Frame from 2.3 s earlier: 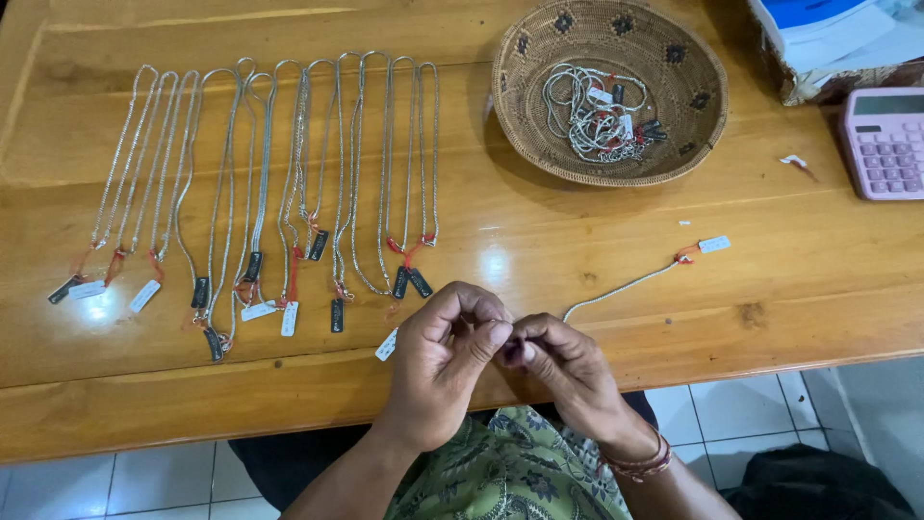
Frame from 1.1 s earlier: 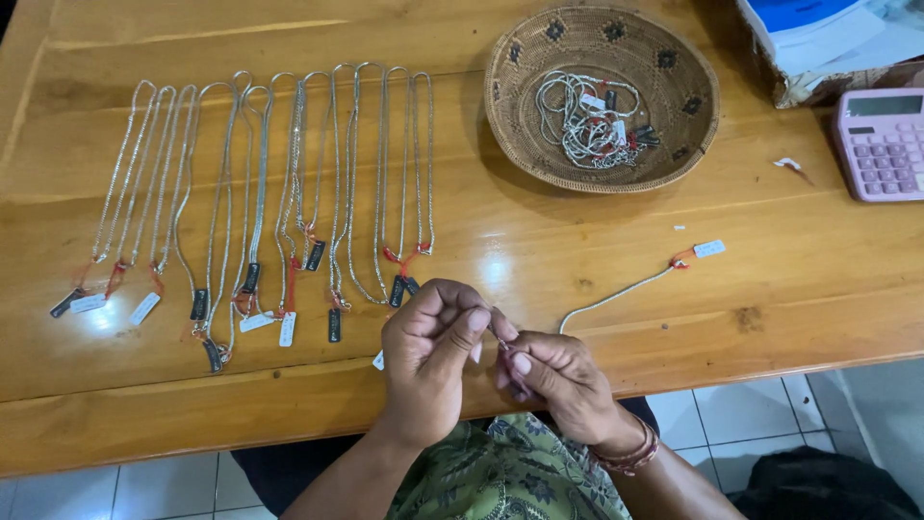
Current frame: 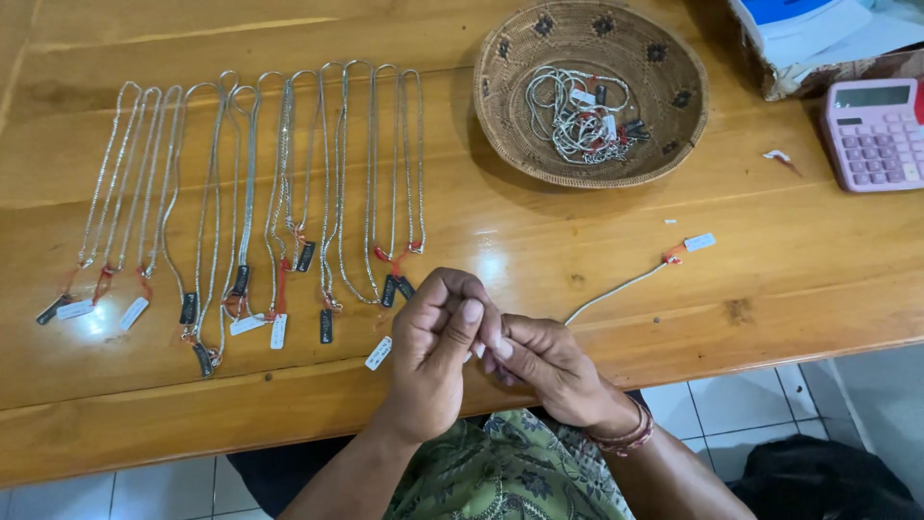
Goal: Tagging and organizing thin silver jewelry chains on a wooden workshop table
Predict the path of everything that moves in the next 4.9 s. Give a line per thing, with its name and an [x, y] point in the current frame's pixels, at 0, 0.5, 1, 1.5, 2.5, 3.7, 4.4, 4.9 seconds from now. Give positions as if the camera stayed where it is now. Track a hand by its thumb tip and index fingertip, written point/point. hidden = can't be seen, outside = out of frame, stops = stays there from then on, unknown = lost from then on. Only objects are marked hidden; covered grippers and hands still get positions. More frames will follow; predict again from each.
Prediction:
silver chain with white tag: [569, 319] [551, 327] [528, 327] [536, 319] [519, 345] [625, 297] [518, 309] [518, 335]
maroon polishing cloth: [500, 367] [527, 344] [547, 321] [556, 304] [533, 336] [523, 296] [523, 311] [521, 353]
left hand: [476, 306]/[485, 306] [443, 286]/[452, 286] [420, 328]/[462, 309] [496, 338]/[523, 343] [503, 365]/[535, 321] [522, 309]/[519, 309] [505, 318]/[492, 328] [507, 330]/[483, 357]
right hand: [495, 344]/[488, 370] [526, 359]/[495, 325] [548, 322]/[539, 301] [564, 304]/[551, 294] [556, 330]/[540, 314] [528, 317]/[508, 305] [535, 336]/[517, 294] [528, 345]/[518, 362]

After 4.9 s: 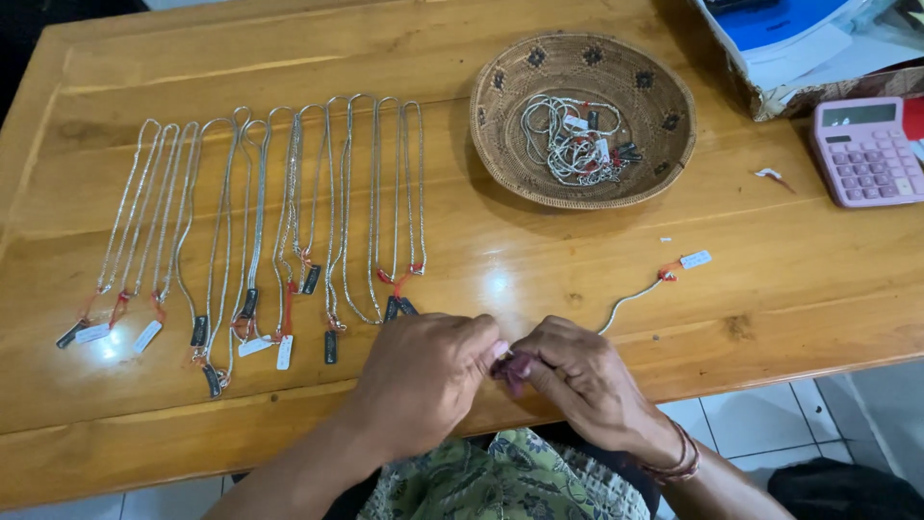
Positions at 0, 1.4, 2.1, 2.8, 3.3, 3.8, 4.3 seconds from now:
silver chain with white tag: [511, 352] [505, 370] [580, 340] [509, 368] [514, 384] [520, 382] [513, 387]
maroon polishing cloth: [514, 370] [527, 400] [505, 401] [542, 389] [549, 405] [546, 408] [527, 414]
left hand: [500, 348]/[477, 375] [485, 362]/[449, 380] [495, 373]/[467, 390] [454, 366]/[443, 374] [490, 373]/[448, 405] [498, 379]/[455, 408] [505, 404]/[486, 414]
right hand: [520, 362]/[511, 379] [533, 380]/[535, 411] [511, 379]/[515, 409] [543, 366]/[551, 398] [553, 385]/[565, 419] [550, 387]/[559, 421] [526, 387]/[542, 423]

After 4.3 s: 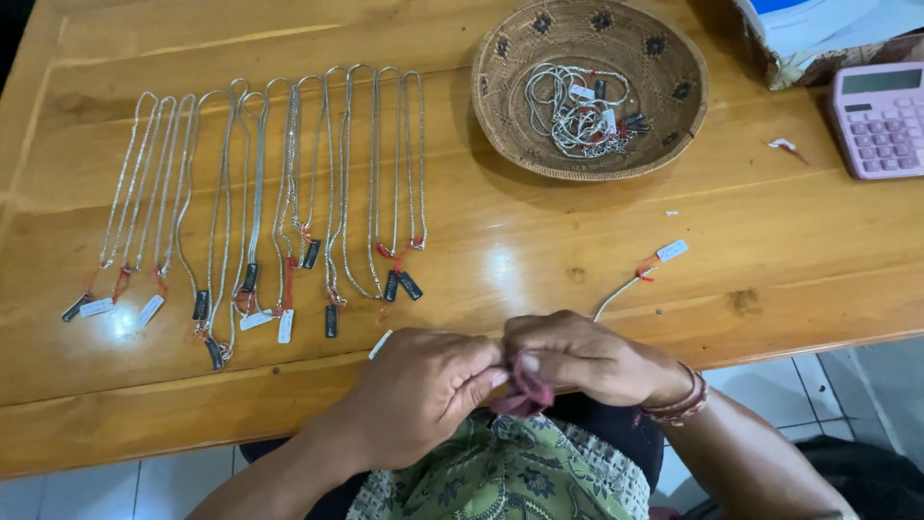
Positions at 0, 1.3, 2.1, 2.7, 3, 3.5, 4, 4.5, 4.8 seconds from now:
silver chain with white tag: [511, 361] [507, 381] [512, 361] [528, 364] [515, 356] [506, 378] [505, 355] [502, 361] [511, 374]
maroon polishing cloth: [524, 387] [541, 393] [545, 374] [573, 377] [567, 358] [536, 349] [523, 351] [510, 356] [536, 374]
left hand: [503, 377]/[484, 387] [494, 376]/[464, 402] [492, 364]/[471, 381] [492, 372]/[489, 358] [483, 364]/[462, 374] [504, 361]/[490, 381] [508, 366]/[475, 386] [498, 365]/[484, 381] [505, 383]/[471, 410]
right hand: [523, 360]/[539, 396] [538, 378]/[542, 409] [539, 358]/[552, 387] [561, 348]/[577, 375] [555, 338]/[562, 368] [538, 331]/[519, 331] [535, 348]/[513, 334] [517, 356]/[503, 349] [546, 361]/[535, 375]

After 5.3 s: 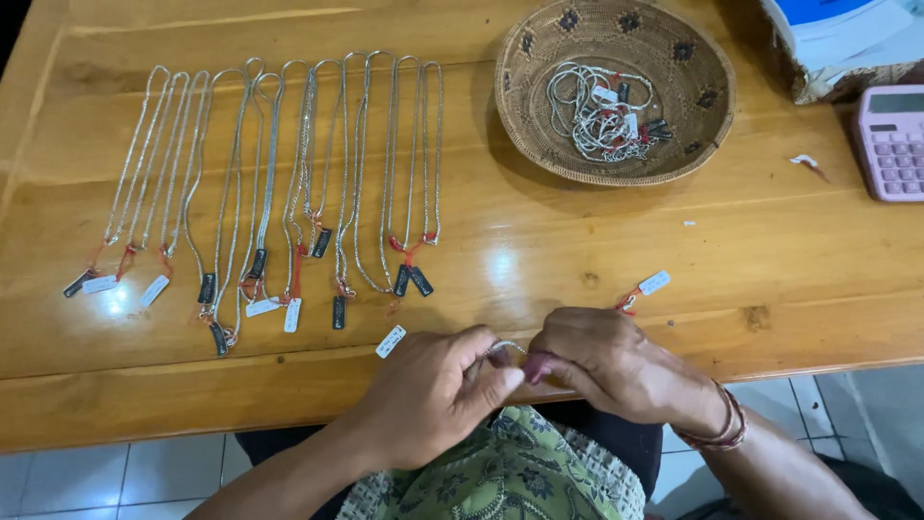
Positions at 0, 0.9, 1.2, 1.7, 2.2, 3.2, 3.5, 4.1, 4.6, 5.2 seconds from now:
silver chain with white tag: [508, 344] [521, 366] [530, 365] [537, 355] [538, 349] [525, 370] [515, 366] [522, 361] [504, 353] [508, 348]
maroon polishing cloth: [534, 367] [532, 392] [563, 393] [565, 386] [565, 365] [544, 387] [520, 388] [555, 380] [535, 370] [542, 344]
left hand: [519, 375]/[506, 376] [515, 380]/[497, 385] [508, 377]/[480, 397] [513, 387]/[498, 390] [509, 376]/[524, 349] [506, 381]/[489, 389] [512, 377]/[494, 383] [500, 369]/[489, 375] [475, 362]/[477, 366] [482, 349]/[468, 364]
right hand: [542, 367]/[534, 375] [533, 368]/[538, 397] [566, 370]/[562, 396] [562, 361]/[564, 390] [575, 353]/[564, 373] [548, 370]/[537, 383] [530, 373]/[518, 375] [555, 359]/[547, 378] [540, 350]/[527, 373] [538, 352]/[526, 346]

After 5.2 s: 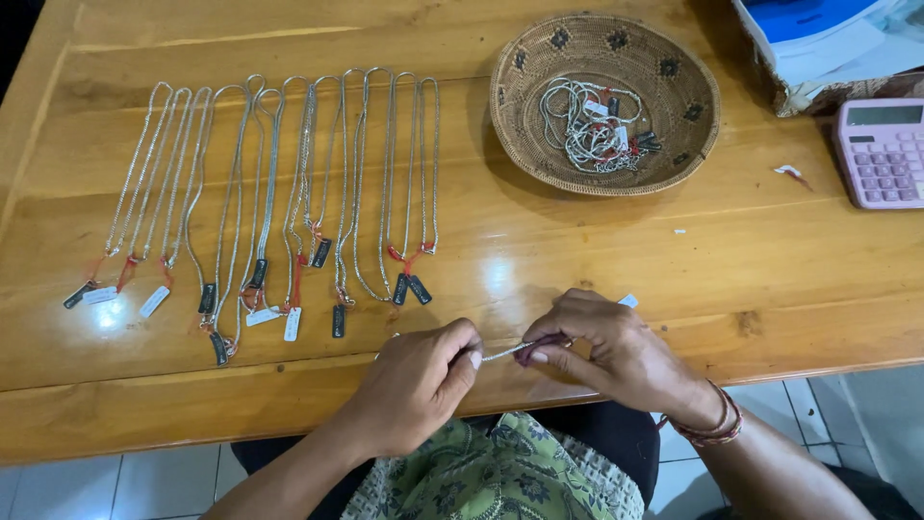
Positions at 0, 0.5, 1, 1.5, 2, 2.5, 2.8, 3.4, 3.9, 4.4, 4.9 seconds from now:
silver chain with white tag: [504, 352] [509, 356] [511, 363] [518, 354] [516, 352] [518, 357] [525, 356] [522, 348] [515, 359] [521, 368] [516, 368]
maroon polishing cloth: [537, 348] [521, 370] [538, 356] [535, 361] [519, 379] [528, 379] [546, 373] [535, 351] [524, 362] [534, 386] [534, 388]
left hand: [479, 354]/[465, 369] [494, 358]/[478, 375] [508, 381]/[501, 346] [507, 358]/[487, 386] [506, 372]/[513, 356] [516, 364]/[496, 377] [498, 367]/[481, 382] [506, 364]/[492, 382] [505, 364]/[482, 394] [499, 377]/[491, 395] [505, 367]/[487, 385]
right hand: [533, 355]/[522, 350] [529, 363]/[520, 356] [539, 372]/[536, 353] [549, 355]/[526, 353] [527, 362]/[521, 372] [538, 361]/[532, 380] [556, 354]/[549, 377] [537, 350]/[522, 353] [534, 359]/[504, 349] [533, 364]/[540, 382] [534, 362]/[539, 398]

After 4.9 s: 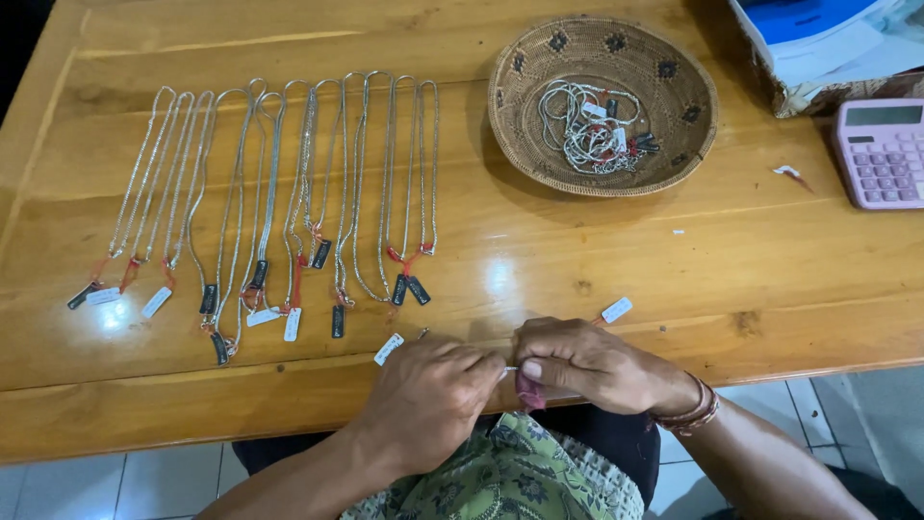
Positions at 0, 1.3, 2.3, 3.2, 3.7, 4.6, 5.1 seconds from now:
silver chain with white tag: [511, 368] [523, 356] [519, 313] [494, 273] [496, 283] [499, 294] [496, 301]
maroon polishing cloth: [528, 389] [549, 373] [561, 334] [516, 286] [514, 303] [511, 310] [503, 312]
left hand: [500, 368]/[483, 385] [506, 362]/[488, 370] [496, 309]/[470, 327] [491, 281]/[470, 306] [480, 300]/[449, 320] [498, 300]/[473, 324] [497, 318]/[464, 339]
right hand: [528, 362]/[534, 398] [546, 349]/[547, 373] [555, 306]/[556, 338] [513, 256]/[513, 298] [511, 275]/[526, 301] [508, 283]/[512, 305] [500, 287]/[520, 307]

